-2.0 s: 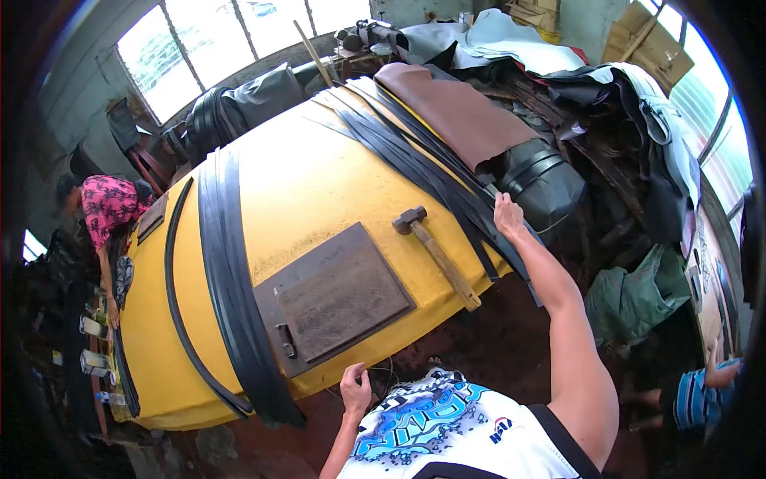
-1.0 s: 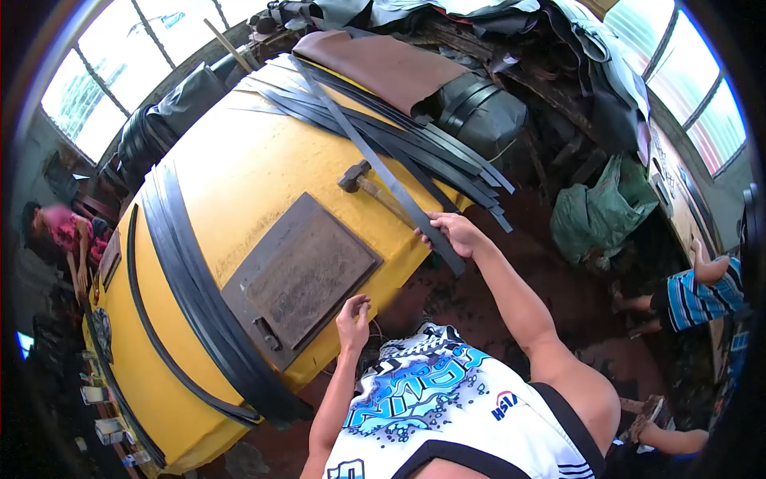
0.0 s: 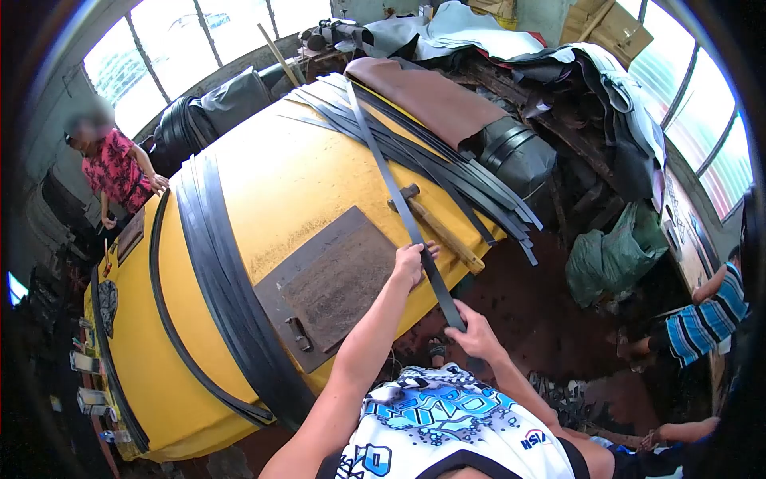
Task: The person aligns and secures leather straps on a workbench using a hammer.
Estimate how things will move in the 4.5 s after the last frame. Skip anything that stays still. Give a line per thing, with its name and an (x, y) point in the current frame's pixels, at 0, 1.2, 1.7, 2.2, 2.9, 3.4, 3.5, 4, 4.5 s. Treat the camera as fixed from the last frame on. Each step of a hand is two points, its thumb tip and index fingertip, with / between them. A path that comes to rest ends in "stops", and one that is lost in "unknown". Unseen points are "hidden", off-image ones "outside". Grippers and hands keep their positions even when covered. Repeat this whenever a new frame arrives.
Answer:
long black leather strap: (399, 198) (305, 261) (271, 254) (278, 266) (311, 250) (299, 231) (296, 227) (285, 210) (303, 263)
left hand: (420, 243)/(426, 243) (286, 263)/(285, 262) (318, 308)/(303, 306) (343, 325)/(321, 318) (404, 254)/(405, 246) unknown
right hand: (451, 328)/(455, 302) (372, 322)/(367, 310) (361, 290)/(359, 283) (402, 322)/(402, 317) (470, 269)/(464, 219) unknown

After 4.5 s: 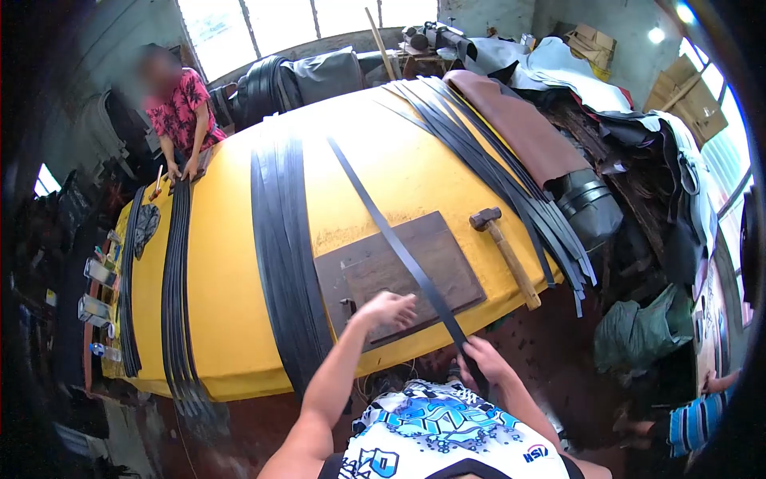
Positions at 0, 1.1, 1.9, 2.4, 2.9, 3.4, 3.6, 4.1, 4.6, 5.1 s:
long black leather strap: (401, 251) (345, 225) (351, 213) (366, 208) (371, 206) (378, 216) stops
long black leather strap: hidden hidden hidden hidden (530, 182) (521, 225) (529, 255) (560, 307) (559, 301) (572, 325)
left hand: (411, 291)/(412, 302) (368, 298)/(360, 298) (375, 288)/(361, 278) (379, 300)/(364, 291) (394, 313)/(381, 304) (513, 311)/(510, 308) (534, 292)/(533, 293) (555, 304)/(551, 300) (563, 361)/(575, 356) (567, 356)/(572, 354)
right hand: (464, 347)/(460, 351) (412, 328)/(411, 318) (473, 325)/(472, 319) (563, 248)/(565, 247) (569, 243)/(570, 243) (573, 344)/(568, 347) (580, 371)/(574, 373) (593, 413)/(586, 412) (601, 419)/(589, 414) (589, 424)/(583, 419)

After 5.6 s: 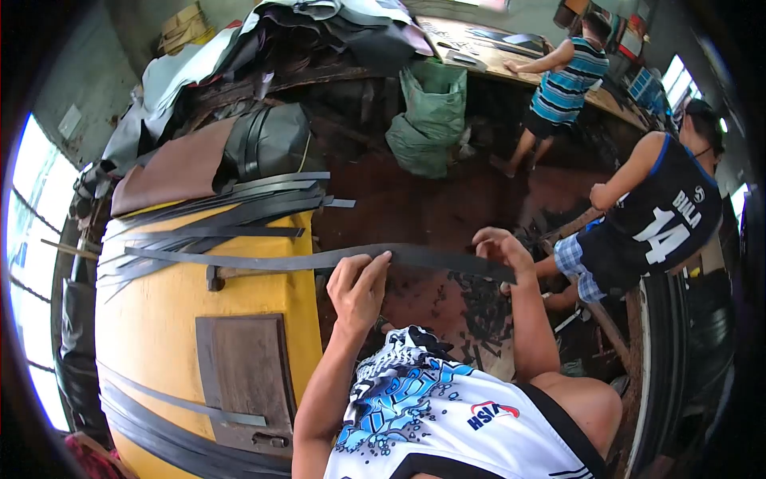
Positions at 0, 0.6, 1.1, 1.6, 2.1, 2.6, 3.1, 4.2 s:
long black leather strap: (335, 256) (346, 241) (513, 214) (507, 165) (500, 150) (508, 126) (514, 101) (513, 86)
left hand: (383, 266)/(386, 254) (421, 254)/(418, 230) (396, 258)/(371, 218) (479, 188)/(473, 170) (505, 156)/(506, 160) (422, 152)/(423, 159) (363, 222)/(365, 227) (436, 219)/(434, 224)
right hand: (508, 240)/(479, 238) (482, 231)/(477, 218) (690, 217)/(689, 208) (523, 126)/(520, 122) (510, 154)/(502, 156) (516, 104)/(513, 103) (520, 87)/(519, 86) (522, 181)/(519, 185)

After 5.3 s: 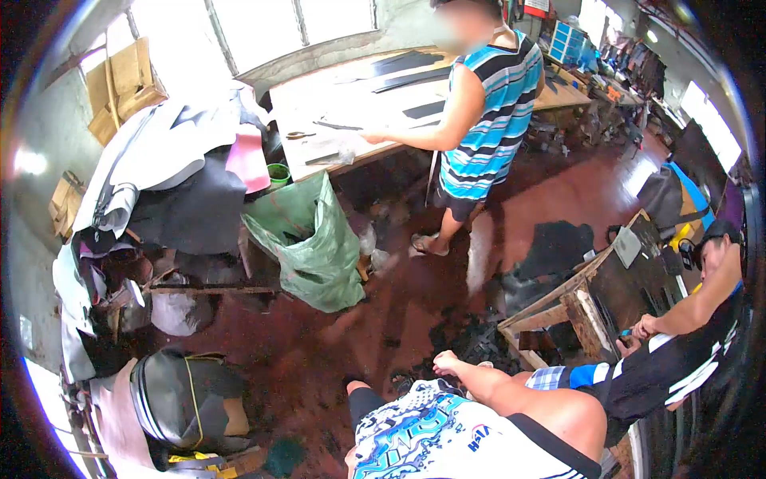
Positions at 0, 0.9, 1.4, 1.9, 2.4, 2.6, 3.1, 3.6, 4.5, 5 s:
right hand: (434, 359)/(431, 362) (404, 355)/(403, 356) (405, 373)/(407, 374) (415, 353)/(415, 353) (428, 350)/(427, 348) (421, 357)/(420, 357) (391, 326)/(391, 327) (379, 328)/(376, 334) (378, 322)/(384, 326) (376, 322)/(382, 323)

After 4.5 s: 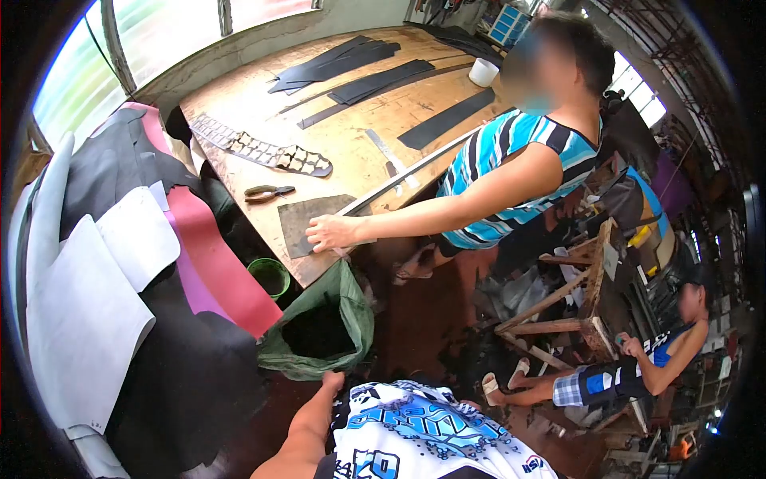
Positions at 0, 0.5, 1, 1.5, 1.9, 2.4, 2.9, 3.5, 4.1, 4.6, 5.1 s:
left hand: (342, 374)/(339, 380) (341, 375)/(339, 381) (341, 375)/(339, 382) (342, 377)/(337, 382) (341, 377)/(338, 382) (341, 376)/(339, 382) (342, 377)/(341, 382) (360, 376)/(352, 380) (364, 329)/(360, 334) (350, 241)/(341, 234) (351, 242)/(343, 237)

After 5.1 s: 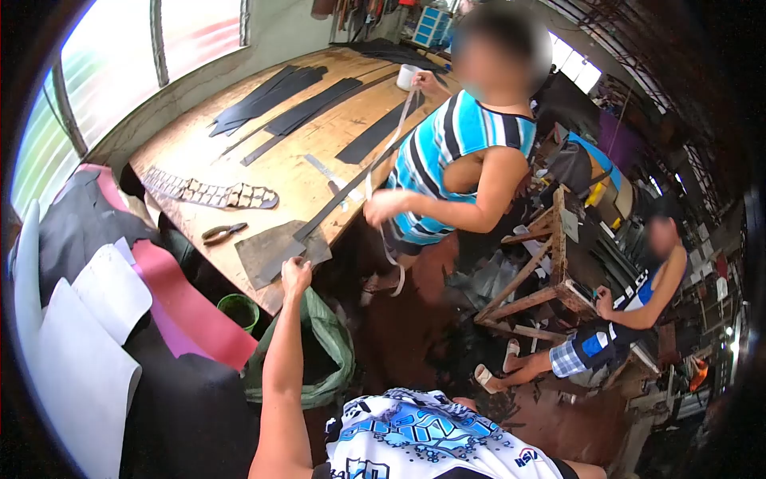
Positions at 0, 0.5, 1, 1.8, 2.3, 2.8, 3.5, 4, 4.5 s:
long black leather strap: (363, 176) (363, 176) (356, 168) (372, 155) (374, 157) (372, 163) (356, 183) stops
left hand: (308, 262)/(299, 259) (304, 266)/(298, 265) (303, 239)/(289, 227) (298, 231)/(290, 226) (299, 231)/(295, 229) (298, 232)/(296, 232) (295, 287)/(293, 286) (309, 335)/(309, 333) (311, 334)/(310, 332)

